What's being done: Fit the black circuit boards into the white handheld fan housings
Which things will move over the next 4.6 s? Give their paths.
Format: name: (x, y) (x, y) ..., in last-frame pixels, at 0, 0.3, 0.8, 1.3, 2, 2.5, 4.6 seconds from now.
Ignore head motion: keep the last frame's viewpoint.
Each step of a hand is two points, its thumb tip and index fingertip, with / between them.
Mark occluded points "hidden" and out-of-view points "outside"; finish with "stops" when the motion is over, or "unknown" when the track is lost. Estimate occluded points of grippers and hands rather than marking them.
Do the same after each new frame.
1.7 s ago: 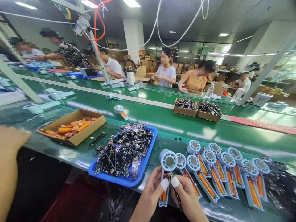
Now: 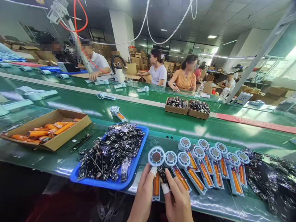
black circuit board: (163, 177) (157, 170) (156, 167) (155, 167) (151, 167) (148, 168) (148, 168)
pale blue fan housing: (175, 168) (175, 168) (175, 168) (175, 168) (175, 167) (173, 165) (172, 177)
black circuit board: hidden hidden hidden hidden (160, 168) (150, 175) (155, 187)
right hand: (167, 187)/(165, 168) (163, 182)/(161, 163) (162, 181)/(160, 161) (155, 177)/(158, 161) (181, 175)/(177, 171) (181, 174)/(173, 170) (169, 185)/(163, 187)

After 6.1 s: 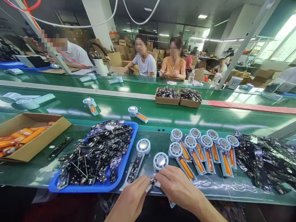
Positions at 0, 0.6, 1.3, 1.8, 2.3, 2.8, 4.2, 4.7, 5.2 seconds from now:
pale blue fan housing: (162, 168) (161, 165) (160, 164) (160, 163) (156, 174) (155, 171) (156, 167) (157, 169) (157, 170)
black circuit board: (152, 182) (152, 179) (152, 178) (151, 178) (143, 173) (143, 173) hidden (144, 173) (147, 171)
left hand: (145, 186)/(152, 190) (143, 184)/(152, 188) (143, 183)/(152, 186) (143, 182)/(154, 179) (138, 178)/(144, 167) (139, 182)/(148, 186) unknown
right hand: (158, 180)/(157, 184) (160, 178)/(157, 181) (158, 179)/(157, 181) (156, 176)/(158, 181) (173, 173)/(166, 165) (156, 184)/(149, 188) (163, 182)/(148, 183) (153, 176)/(147, 180) (156, 177)/(148, 178)

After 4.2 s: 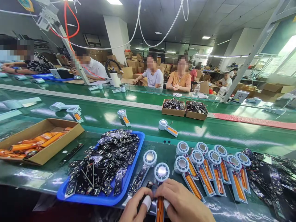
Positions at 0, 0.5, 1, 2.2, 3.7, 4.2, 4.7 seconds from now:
pale blue fan housing: (161, 183) (162, 185) (162, 186) (162, 177) (162, 189) (161, 184) (162, 184)
black circuit board: hidden (149, 189) (152, 186) (152, 196) (150, 192) (152, 191) (149, 198)
right hand: (168, 201)/(154, 201) (159, 193)/(152, 197) (161, 194)/(153, 196) (160, 188)/(152, 187) (159, 188)/(153, 189) (160, 188)/(154, 194) (159, 189)/(154, 194)

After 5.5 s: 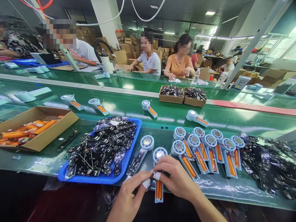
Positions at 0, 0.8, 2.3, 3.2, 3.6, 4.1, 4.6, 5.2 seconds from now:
pale blue fan housing: (160, 169) (158, 169) (148, 166) (152, 170) (153, 165) (155, 163) (156, 163) (158, 162)
black circuit board: (152, 177) (167, 187) (164, 167) (166, 185) (161, 173) (162, 170) (161, 175) (160, 169)
right hand: (155, 174)/(150, 175) (159, 169)/(159, 167) (160, 169)/(163, 158) (161, 166)/(166, 184) (162, 172)/(161, 172) (168, 177)/(163, 162) (170, 181)/(164, 165) (167, 181)/(161, 162)

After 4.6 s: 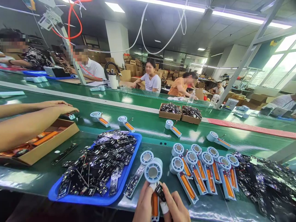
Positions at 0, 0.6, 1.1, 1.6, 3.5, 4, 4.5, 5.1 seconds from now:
pale blue fan housing: (142, 168) (142, 168) (142, 168) (146, 164) (168, 125) (175, 127) (183, 128) (183, 128)
black circuit board: (135, 181) (135, 181) (135, 181) (143, 173) hidden hidden (187, 132) (187, 132)
pale blue fan housing: (156, 179) (157, 179) (161, 177) (163, 166) (174, 124) (184, 125) stops
black circuit board: (160, 193) (159, 188) (162, 184) (165, 173) hidden hidden (191, 131) (191, 131)
pale blue fan housing: (99, 118) (99, 118) (99, 118) (99, 118) (99, 118) (99, 118) (99, 118) (128, 126)
pale blue fan housing: (125, 123) (125, 123) (125, 123) (125, 123) (125, 123) (125, 123) (108, 113) (129, 122)
right hand: (168, 203)/(163, 183) (165, 203)/(159, 180) (165, 202)/(163, 177) (167, 188)/(156, 169) (169, 128)/(171, 125) (156, 127)/(155, 126) (128, 124)/(130, 123) (137, 132)/(142, 131)

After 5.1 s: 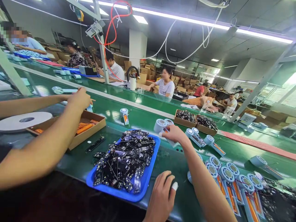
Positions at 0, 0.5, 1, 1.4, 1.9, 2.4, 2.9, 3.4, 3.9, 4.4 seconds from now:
pale blue fan housing: (162, 129) (176, 180) (178, 183) (184, 183) (182, 182) (182, 178) (183, 183) (181, 182) (179, 188) (177, 185)
pale blue fan housing: (171, 127) (186, 172) (185, 175) stops
black circuit board: hidden hidden (144, 136) (145, 127) (158, 184) (166, 194) (165, 198) (156, 194) (157, 199) (153, 194)
left hand: (170, 184)/(175, 179) (142, 137)/(145, 135) (148, 136)/(146, 135) (146, 120)/(143, 121) (166, 179)/(162, 175) (175, 189)/(174, 188) (174, 192)/(174, 192) (168, 190)/(167, 187) (165, 192)/(161, 183) (166, 190)/(161, 185)
right hand: (161, 135)/(164, 135) (174, 187)/(176, 176) (176, 190)/(176, 178) (182, 201)/(181, 182) (179, 196)/(177, 193) (180, 188)/(174, 188) (184, 190)/(177, 193) (179, 197)/(167, 188) (172, 194)/(167, 189) (171, 194)/(165, 187)

